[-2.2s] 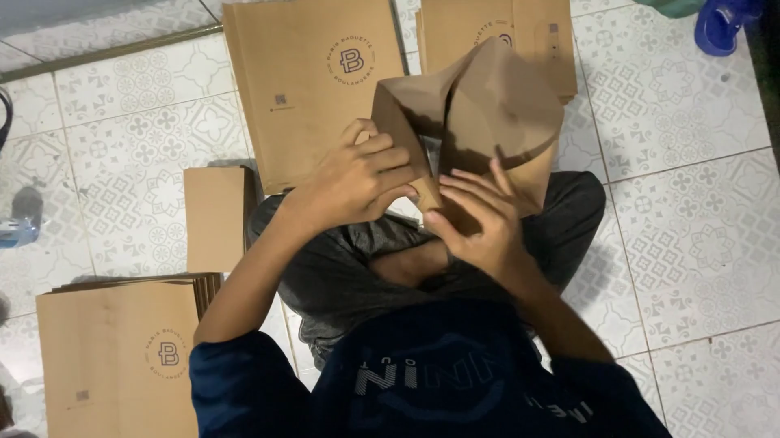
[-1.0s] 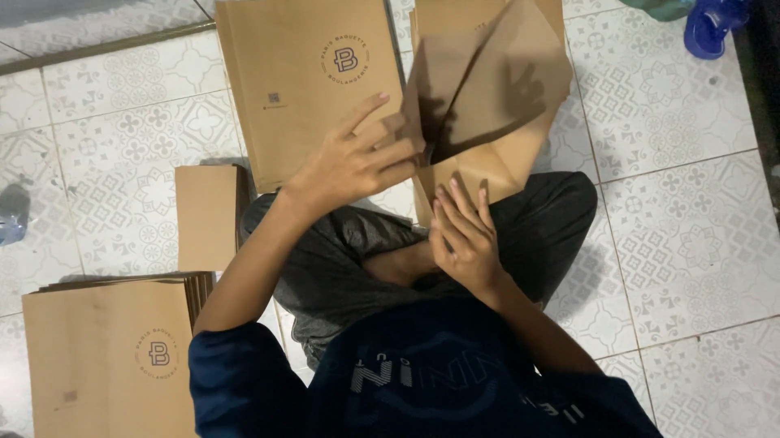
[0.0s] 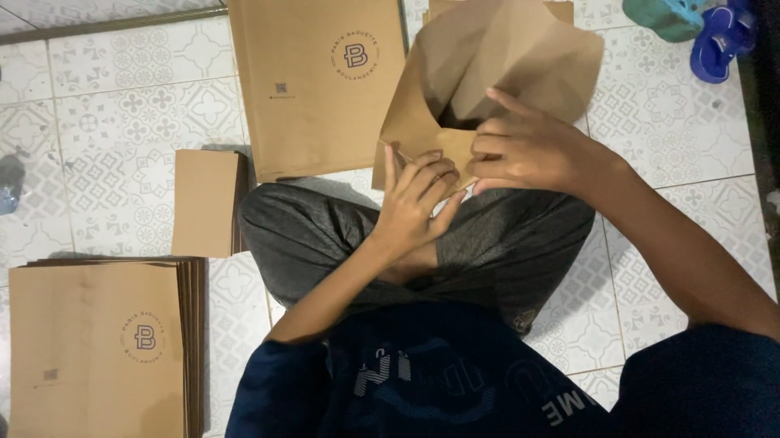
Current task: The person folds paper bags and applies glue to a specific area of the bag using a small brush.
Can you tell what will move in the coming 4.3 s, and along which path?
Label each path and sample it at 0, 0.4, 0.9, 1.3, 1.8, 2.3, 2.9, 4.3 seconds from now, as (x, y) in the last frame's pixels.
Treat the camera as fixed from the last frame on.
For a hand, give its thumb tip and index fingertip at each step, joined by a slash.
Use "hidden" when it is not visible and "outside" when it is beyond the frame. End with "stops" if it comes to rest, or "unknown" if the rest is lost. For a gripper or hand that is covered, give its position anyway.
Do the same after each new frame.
brown paper bag with logo: (481, 91) (472, 108) (466, 99) (474, 109) (472, 110) (528, 119) (547, 121) (516, 182)
left hand: (465, 194)/(458, 178) (459, 207)/(451, 194) (447, 201)/(448, 195) (444, 208)/(435, 212) (434, 204)/(431, 204) (481, 87)/(473, 37) (541, 250)/(564, 155) (446, 237)/(443, 222)
right hand: (480, 189)/(478, 166) (480, 190)/(478, 174) (473, 180)/(456, 181) (458, 187)/(459, 186) (505, 175)/(527, 165) (579, 180)/(628, 177) (540, 195)/(565, 181) (481, 239)/(467, 212)

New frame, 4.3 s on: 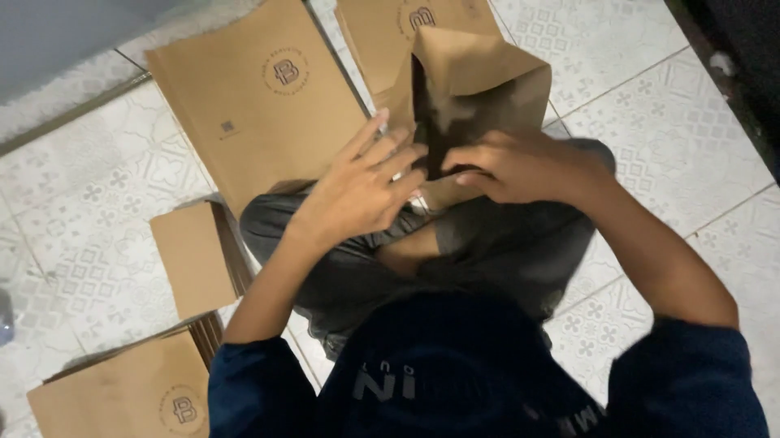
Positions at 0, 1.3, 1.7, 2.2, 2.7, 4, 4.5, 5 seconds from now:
brown paper bag with logo: (469, 116) (432, 96) (420, 98) (421, 93) (428, 87) (438, 87) (454, 78) (455, 73)
left hand: (426, 190)/(418, 178) (418, 157)/(410, 145) (418, 188)/(411, 160) (419, 177)/(417, 161) (418, 167)/(411, 161) (439, 176)/(429, 172) (416, 141)/(427, 86) (407, 125)/(417, 119)
right hand: (459, 182)/(438, 164) (473, 147)/(469, 116) (468, 182)/(466, 157) (469, 165)/(466, 150) (474, 162)/(470, 152) (493, 142)/(483, 141) (492, 149)/(489, 130) (417, 138)/(420, 118)

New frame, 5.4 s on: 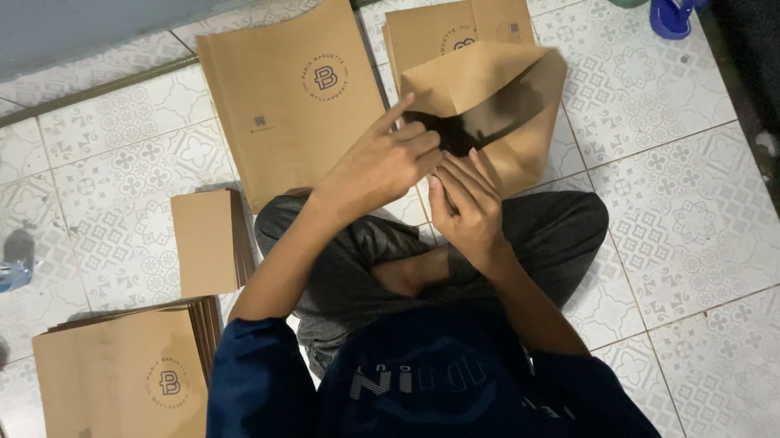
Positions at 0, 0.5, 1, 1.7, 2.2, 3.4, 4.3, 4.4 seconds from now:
brown paper bag with logo: (481, 122) (484, 120) (489, 121) (486, 122) (478, 120) (474, 122) (457, 120) (454, 131)
left hand: (427, 154)/(429, 160) (428, 153)/(429, 157) (437, 152)/(439, 149) (427, 158)/(435, 168) (416, 153)/(414, 168) (481, 212)/(479, 199) (456, 214)/(449, 224) (453, 222)/(446, 231)
right hand: (431, 177)/(431, 165) (426, 181)/(439, 162) (441, 188)/(442, 174) (434, 175)/(432, 159) (450, 219)/(446, 203) (491, 212)/(492, 191) (615, 93)/(609, 100) (604, 78)/(607, 87)

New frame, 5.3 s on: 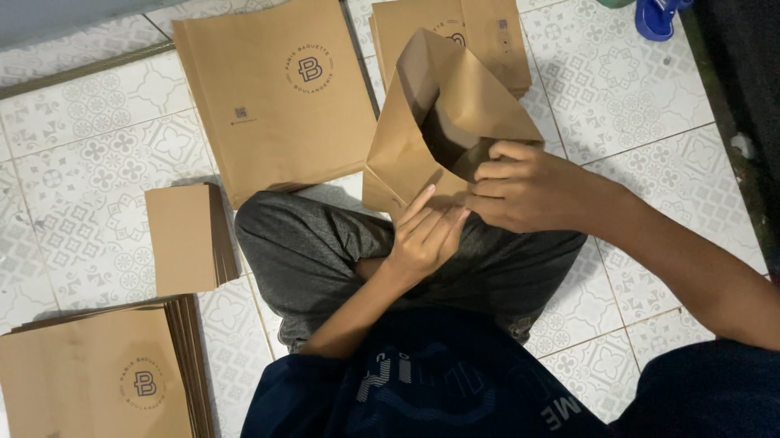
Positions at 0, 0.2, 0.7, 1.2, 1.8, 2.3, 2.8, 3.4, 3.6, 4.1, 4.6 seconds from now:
brown paper bag with logo: (445, 128) (440, 126) (441, 126) (457, 117) (388, 137) (396, 155) (382, 171) (386, 170) (390, 170) (398, 166) (409, 175)
left hand: (466, 212)/(465, 208) (463, 212)/(464, 206) (460, 212)/(464, 209) (437, 216)/(395, 165) (433, 182)/(425, 145) (423, 206)/(422, 174) (413, 201)/(410, 172) (410, 199)/(412, 184) (415, 195)/(415, 184) (420, 196)/(423, 178) (426, 219)/(433, 155)
right hand: (465, 213)/(481, 206) (493, 194)/(514, 187) (543, 170)/(525, 155) (514, 162)/(493, 171) (429, 165)/(516, 88) (445, 175)/(540, 85) (478, 137)/(498, 101) (479, 142)/(479, 127) (491, 143)/(482, 127) (471, 169)/(529, 117) (456, 183)/(451, 175)

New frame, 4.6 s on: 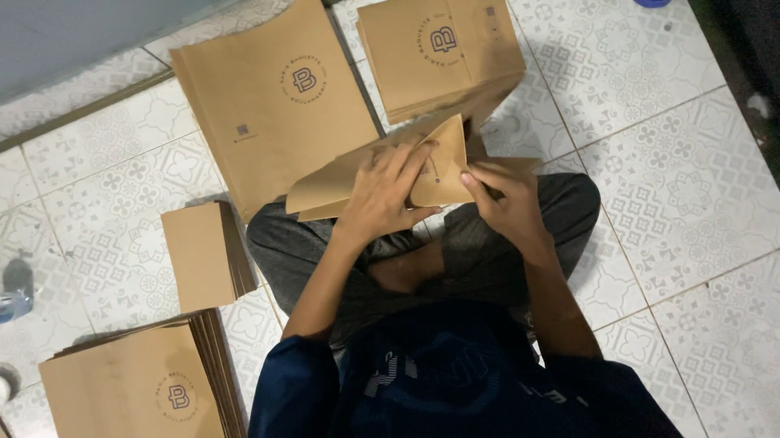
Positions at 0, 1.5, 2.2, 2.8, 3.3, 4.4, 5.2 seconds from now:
brown paper bag with logo: (412, 168) (416, 191) (409, 192) (423, 172) (399, 124) (383, 174) (400, 181)
left hand: (434, 211)/(433, 145) (449, 191)/(452, 162) (451, 174)/(438, 174) (444, 155)/(452, 127) (398, 199)/(403, 210) (399, 211)/(391, 161) (439, 214)/(435, 147)
right hand: (459, 171)/(453, 164) (453, 191)/(445, 177) (466, 187)/(454, 158) (494, 154)/(489, 151) (494, 123)/(485, 118) (473, 168)/(488, 151) (446, 191)/(457, 199)

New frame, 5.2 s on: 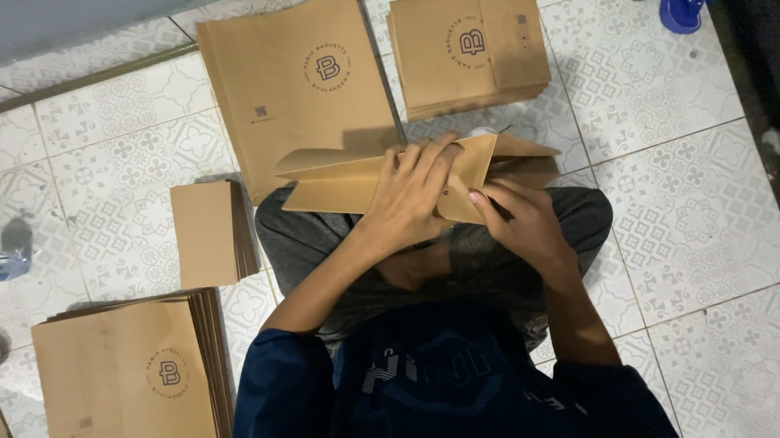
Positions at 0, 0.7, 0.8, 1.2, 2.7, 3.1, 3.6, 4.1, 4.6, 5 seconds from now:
brown paper bag with logo: (420, 178) (412, 181) (413, 183) (409, 188) (321, 105) (332, 104) stops
left hand: (454, 214)/(461, 148) (462, 193)/(461, 173) (462, 194)/(471, 173) (449, 189)/(454, 172) (320, 139)/(312, 109) (331, 137)/(315, 109) stops
right hand: (466, 192)/(475, 201) (461, 215)/(488, 158) (466, 204)/(475, 161) (476, 189)/(464, 181) (346, 123)/(346, 94) (337, 128)/(335, 105) (314, 72)/(322, 47) (321, 65)/(340, 34) (275, 89)/(269, 68) (285, 79)/(282, 59)

